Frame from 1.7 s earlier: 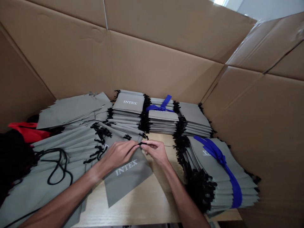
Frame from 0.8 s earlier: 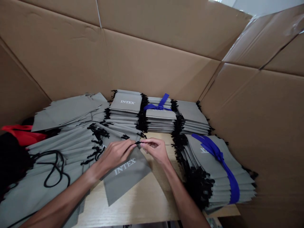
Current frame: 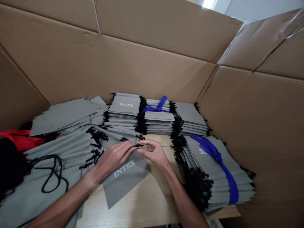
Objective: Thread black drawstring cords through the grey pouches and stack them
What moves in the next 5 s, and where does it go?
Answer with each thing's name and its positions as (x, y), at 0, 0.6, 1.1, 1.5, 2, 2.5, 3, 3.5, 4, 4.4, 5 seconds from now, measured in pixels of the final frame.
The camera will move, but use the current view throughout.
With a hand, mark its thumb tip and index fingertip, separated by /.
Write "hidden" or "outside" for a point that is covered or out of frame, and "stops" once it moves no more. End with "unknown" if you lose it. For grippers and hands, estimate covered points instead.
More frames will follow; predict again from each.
grey INTEX drawstring pouch: (124, 174) (120, 184) (122, 183) (117, 175) (120, 176) (112, 172) (127, 165) (125, 165) (119, 167) (119, 177) (131, 191)
left hand: (134, 148)/(136, 148) (137, 153)/(136, 155) (137, 153)/(140, 151) (134, 151)/(138, 153) (137, 150)/(138, 147) (122, 142)/(124, 148) (99, 127)/(109, 129) (112, 140)/(111, 137) (108, 140)/(104, 139) (113, 145)/(112, 143) (126, 158)/(128, 154)
right hand: (136, 151)/(136, 144) (138, 153)/(142, 151) (137, 151)/(139, 151) (138, 155)/(138, 154) (138, 152)/(141, 151) (132, 158)/(131, 152) (139, 150)/(142, 153) (138, 150)/(140, 153) (137, 153)/(141, 156) (134, 152)/(137, 146) (127, 158)/(125, 155)

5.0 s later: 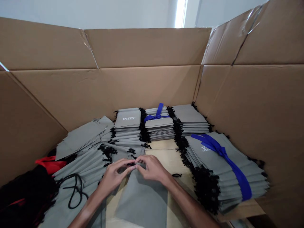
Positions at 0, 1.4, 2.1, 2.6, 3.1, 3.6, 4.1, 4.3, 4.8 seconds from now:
grey INTEX drawstring pouch: (143, 199) (147, 201) (147, 203) (138, 195) (142, 191) stops
black drawstring cord: (75, 188) (75, 188) (75, 188) (75, 188) (75, 188) (76, 186) (79, 188) (80, 188) (84, 186)
left hand: (134, 167)/(135, 163) (132, 168)/(137, 169) (134, 170)/(132, 176) (120, 172)/(121, 174) (70, 197)/(73, 198) (61, 189)/(67, 193) (75, 189)/(74, 191) (80, 188)/(81, 186) (84, 183)/(85, 182)
right hand: (136, 167)/(134, 165) (137, 167)/(136, 169) (138, 169)/(138, 172) (136, 172)/(137, 168) (139, 172)/(139, 166) stops

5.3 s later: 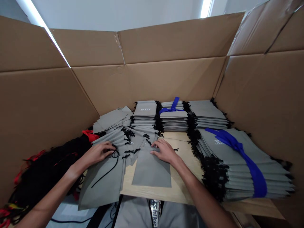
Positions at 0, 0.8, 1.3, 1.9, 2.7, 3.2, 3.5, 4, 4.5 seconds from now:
black drawstring cord: (114, 153) (57, 117) (46, 80) (145, 148) (167, 70) (180, 121) (183, 137) (178, 152) (174, 160)
left hand: (114, 150)/(115, 151) (63, 87)/(61, 86) outside (152, 121)/(156, 116) (77, 121)/(78, 131) (146, 135)/(148, 137) (159, 132)/(161, 135) (160, 137)/(161, 137) (148, 124)/(148, 127)

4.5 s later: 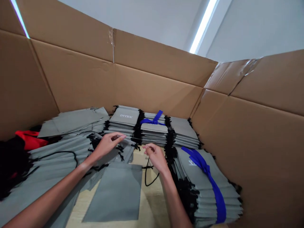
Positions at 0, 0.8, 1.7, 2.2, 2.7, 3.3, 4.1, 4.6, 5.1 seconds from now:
grey INTEX drawstring pouch: (117, 191) (117, 191) (115, 189) (112, 175) (109, 180) (110, 183) (106, 178) (103, 177) (111, 180)
black drawstring cord: (148, 182) (144, 172) (163, 164) stops
left hand: (127, 136)/(125, 139) (114, 140)/(115, 142) (133, 163)/(136, 164) (128, 154)/(130, 152) (128, 155)/(130, 155) (130, 157)/(129, 161) (129, 155)/(126, 162) (126, 153)/(124, 160) (128, 154)/(127, 157)
right hand: (146, 147)/(142, 149) (148, 146)/(145, 138) (141, 152)/(136, 150) (136, 152)/(132, 148) (132, 156)/(129, 157) (134, 155)/(132, 158) (132, 153)/(128, 151) (129, 155)/(125, 157) (137, 152)/(132, 149)

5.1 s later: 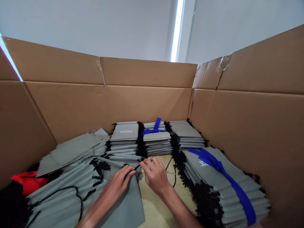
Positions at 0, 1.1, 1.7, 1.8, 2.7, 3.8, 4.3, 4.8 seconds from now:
grey INTEX drawstring pouch: (123, 205) (123, 204) (117, 212) (117, 211) (124, 212) stops
left hand: (135, 170)/(136, 174) (138, 171)/(138, 179) (137, 175)/(136, 181) (137, 172)/(135, 180) (135, 170)/(136, 177) stops
right hand: (145, 166)/(139, 164) (139, 170)/(140, 176) (133, 181)/(138, 175) (133, 177)/(138, 176) (138, 173)/(136, 173) (141, 169)/(138, 169) (142, 171)/(137, 170) (138, 174)/(135, 172)

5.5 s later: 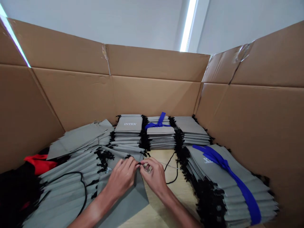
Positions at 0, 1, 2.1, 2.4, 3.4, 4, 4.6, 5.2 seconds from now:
grey INTEX drawstring pouch: (124, 200) (125, 204) (121, 207) (123, 205) (122, 205) (118, 208) (120, 199) (121, 201)
left hand: (136, 165)/(137, 168) (140, 170)/(143, 171) (140, 171)/(142, 170) (141, 169)/(140, 170) (140, 170)/(142, 171) (140, 166)/(139, 174) (139, 162)/(142, 164) (138, 163)/(138, 166)
right hand: (141, 167)/(138, 165) (144, 173)/(142, 171) (144, 174)/(142, 173) (144, 173)/(142, 172) (142, 171)/(141, 173) (141, 167)/(137, 165) (139, 165)/(137, 169) (139, 165)/(142, 163)

